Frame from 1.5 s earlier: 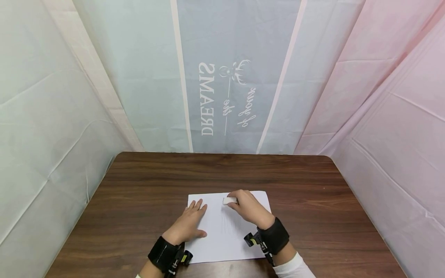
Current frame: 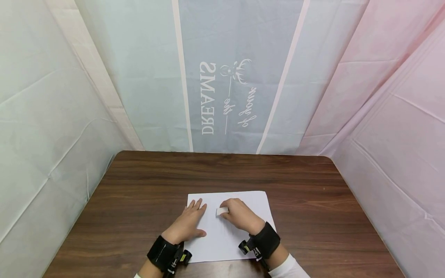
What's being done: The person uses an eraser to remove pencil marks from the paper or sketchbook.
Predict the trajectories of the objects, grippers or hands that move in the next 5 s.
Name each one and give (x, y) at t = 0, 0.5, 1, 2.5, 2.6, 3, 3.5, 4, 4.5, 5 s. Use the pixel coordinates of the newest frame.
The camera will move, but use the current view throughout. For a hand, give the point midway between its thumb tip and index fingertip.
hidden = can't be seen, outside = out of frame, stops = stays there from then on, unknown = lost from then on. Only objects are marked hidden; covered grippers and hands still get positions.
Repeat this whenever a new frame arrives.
right hand: (223, 215) (223, 218) (223, 219) (225, 218) (225, 218) (226, 219) (228, 219) stops

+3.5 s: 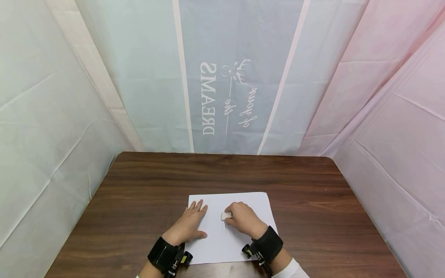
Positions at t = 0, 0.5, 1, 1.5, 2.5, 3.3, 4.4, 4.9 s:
white eraser: (227, 215) (228, 216) (228, 216) (229, 215) (231, 216) (232, 217) (234, 217) (236, 217)
right hand: (229, 219) (230, 220) (231, 220) (232, 220) (234, 220) (235, 220) (238, 220) (239, 220)

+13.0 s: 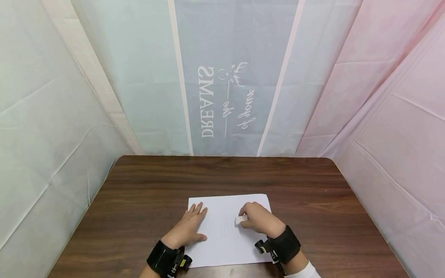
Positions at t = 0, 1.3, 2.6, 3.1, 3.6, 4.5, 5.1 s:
white eraser: (241, 219) (238, 216) (227, 217) stops
right hand: (244, 223) (239, 220) (226, 220) stops

